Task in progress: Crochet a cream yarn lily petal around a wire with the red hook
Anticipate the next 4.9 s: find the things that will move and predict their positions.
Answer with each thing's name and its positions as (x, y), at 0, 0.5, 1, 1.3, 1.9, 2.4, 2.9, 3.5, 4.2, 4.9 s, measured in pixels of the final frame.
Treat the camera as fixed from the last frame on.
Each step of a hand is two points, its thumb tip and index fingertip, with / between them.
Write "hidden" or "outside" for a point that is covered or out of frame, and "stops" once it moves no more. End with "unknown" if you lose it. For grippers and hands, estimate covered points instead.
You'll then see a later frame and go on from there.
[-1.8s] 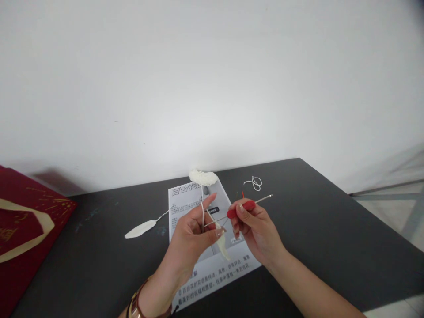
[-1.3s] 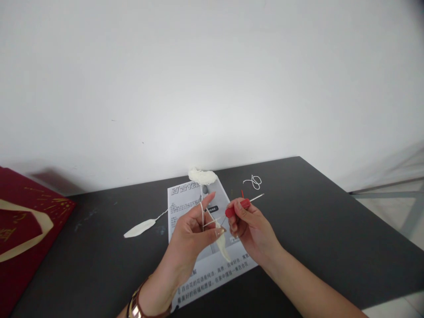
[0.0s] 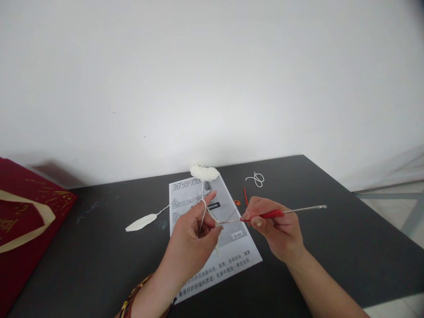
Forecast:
red-handled crochet hook: (268, 215) (268, 214) (265, 220) (263, 226) (260, 223) (259, 220) (254, 218) (242, 236) (271, 219) (270, 214)
cream crochet petal with wire: (217, 239) (217, 240) (215, 239) (216, 238) (211, 232) (205, 227) (218, 227) (216, 226) (210, 241) (207, 257)
left hand: (223, 225)/(215, 193) (224, 224)/(214, 192) (223, 223)/(213, 193) (221, 218)/(212, 193) (213, 213)/(200, 189) (207, 217)/(205, 193) (213, 211)/(200, 187) (214, 214)/(197, 189) (215, 223)/(210, 187) (220, 242)/(218, 237)
right hand: (251, 217)/(248, 220) (251, 218)/(247, 220) (243, 225)/(239, 224) (241, 229)/(237, 227) (239, 224)/(234, 222) (238, 223)/(233, 221) (237, 221)/(231, 217) (238, 243)/(226, 233) (253, 223)/(248, 220) (260, 217)/(255, 220)

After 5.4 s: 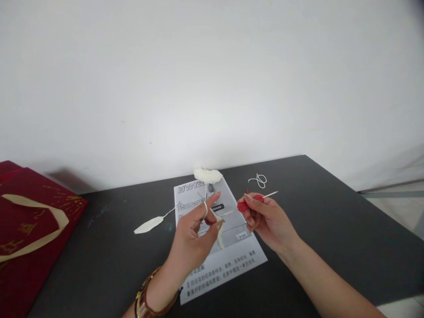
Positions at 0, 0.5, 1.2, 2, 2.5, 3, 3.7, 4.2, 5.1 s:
red-handled crochet hook: (250, 202) (248, 203) (249, 210) (241, 227) (257, 213) (264, 212) (268, 219) (256, 206) (244, 217)
cream crochet petal with wire: (219, 236) (215, 236) (222, 229) (223, 236) (213, 242) (206, 249) (198, 256) (206, 248) (212, 237)
left hand: (220, 221)/(222, 213) (221, 215)/(213, 195) (224, 212)/(208, 192) (225, 215)/(216, 193) (220, 221)/(213, 191) (220, 231)/(216, 195) (215, 245)/(225, 208) (221, 236)/(222, 219) (219, 220)/(212, 190)
right hand: (246, 195)/(241, 203) (243, 196)/(238, 203) (239, 208)/(235, 206) (236, 233)/(227, 223) (246, 214)/(240, 213) (253, 214)/(248, 214) (257, 225)/(253, 225) (251, 202)/(247, 210) (235, 216)/(226, 211)

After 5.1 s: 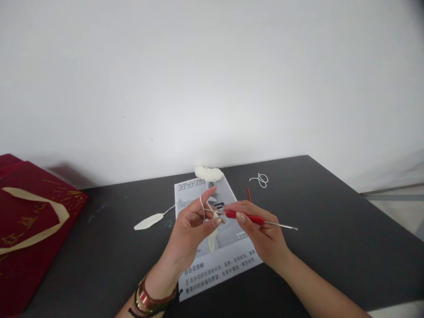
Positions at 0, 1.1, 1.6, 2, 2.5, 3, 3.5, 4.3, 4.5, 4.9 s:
red-handled crochet hook: (246, 217) (247, 207) (248, 207) (249, 207) (253, 202) (266, 205) (273, 197) (240, 205) (239, 203) (247, 200)
cream crochet petal with wire: (213, 237) (205, 230) (206, 225) (208, 219) (214, 220) (207, 217) (212, 221) (221, 216) (224, 226) (232, 222)
left hand: (221, 219)/(214, 189) (217, 216)/(213, 193) (221, 225)/(218, 196) (213, 215)/(217, 195) (216, 222)/(220, 198) (214, 217)/(215, 193) (220, 221)/(222, 196) (223, 213)/(225, 193) (222, 215)/(227, 196) (232, 213)/(231, 190)
right hand: (238, 217)/(228, 210) (246, 199)/(238, 207) (248, 200)/(239, 209) (247, 200)/(240, 207) (250, 196)/(245, 206) (256, 199)/(247, 211) (258, 196)/(245, 191) (217, 211)/(224, 214) (225, 208)/(229, 212) (228, 202)/(232, 209)

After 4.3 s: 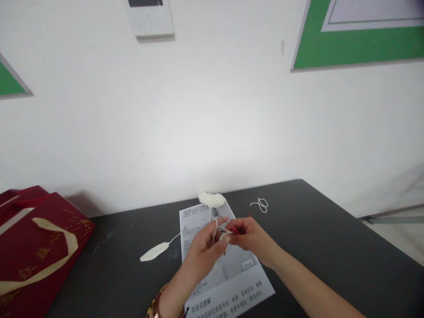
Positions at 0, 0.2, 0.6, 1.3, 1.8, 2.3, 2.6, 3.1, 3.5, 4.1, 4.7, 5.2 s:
red-handled crochet hook: (241, 230) (240, 228) (246, 225) (254, 224) (254, 225) (254, 227) (254, 224) (254, 223) (254, 225) (256, 228) (255, 228) (254, 232)
cream crochet petal with wire: (225, 241) (229, 251) (235, 247) (240, 250) (240, 247) (239, 242) (239, 244) (239, 242) (237, 244) (235, 236) (235, 238) (233, 241)
left hand: (227, 238)/(228, 219) (227, 239)/(230, 222) (235, 238)/(232, 216) (242, 254)/(231, 214) (240, 235)/(231, 209) (245, 238)/(225, 206) (245, 248)/(227, 208) (244, 257)/(229, 210) (250, 236)/(230, 206) (239, 230)/(225, 207) (237, 235)/(225, 208) (236, 234)/(222, 207)
right hand: (222, 236)/(228, 239) (229, 233)/(232, 238) (230, 228)/(235, 235) (236, 224)/(244, 232) (235, 225)/(242, 234) (237, 222)/(244, 233) (238, 220)/(246, 231) (238, 223)/(245, 233) (237, 222)/(245, 233) (238, 223)/(241, 236) (237, 224)/(237, 232) (235, 229)/(237, 239)

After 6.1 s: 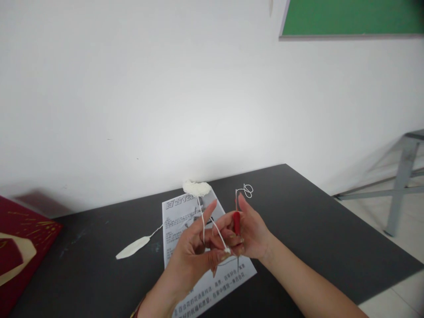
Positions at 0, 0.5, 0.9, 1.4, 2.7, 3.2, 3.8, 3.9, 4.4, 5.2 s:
red-handled crochet hook: (237, 223) (237, 221) (236, 219) (289, 212) (251, 216) (251, 215) (251, 217) (251, 217) (249, 215) (229, 219)
cream crochet petal with wire: (225, 254) (231, 259) (228, 255) (210, 241) (202, 233) (203, 233) (204, 234) (203, 234) (204, 235) (208, 242)
left hand: (228, 251)/(210, 201) (235, 259)/(212, 204) (233, 252)/(217, 203) (215, 223)/(201, 196) (206, 224)/(203, 216) (207, 224)/(203, 216) (209, 224)/(204, 217) (209, 224)/(204, 217) (208, 224)/(205, 216) (213, 222)/(199, 200)
right hand: (235, 198)/(217, 231) (221, 234)/(222, 235) (217, 221)/(222, 224) (308, 187)/(272, 189) (241, 212)/(242, 215) (242, 213)/(243, 215) (240, 214)/(241, 216) (240, 215)/(240, 216) (240, 210)/(239, 215) (222, 218)/(218, 208)

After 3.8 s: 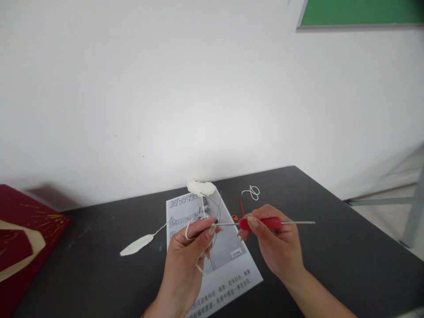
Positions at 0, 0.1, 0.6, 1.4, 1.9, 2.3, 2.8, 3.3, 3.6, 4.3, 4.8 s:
red-handled crochet hook: (261, 223) (261, 224) (259, 222) (237, 224) (240, 220) (243, 216) (242, 216) (246, 213) (247, 212) (242, 216) (247, 211)
cream crochet petal with wire: (209, 238) (209, 238) (210, 240) (214, 248) (220, 247) (222, 233) (223, 243) (229, 244) (226, 244) (221, 243) (222, 226)
left hand: (215, 228)/(210, 220) (215, 229)/(210, 220) (215, 229)/(211, 219) (220, 227)/(205, 202) (229, 232)/(217, 207) (228, 231)/(220, 214) (234, 234)/(227, 220) (235, 240)/(230, 221) (236, 239)/(226, 214) (231, 233)/(213, 204) (220, 227)/(211, 204)
right hand: (249, 220)/(251, 222) (249, 221)/(250, 222) (249, 216)/(248, 221) (229, 223)/(225, 212) (229, 216)/(223, 212) (233, 210)/(229, 204) (234, 210)/(236, 193) (237, 207)/(238, 202) (237, 207)/(236, 201) (229, 218)/(230, 213) (237, 207)/(236, 205)

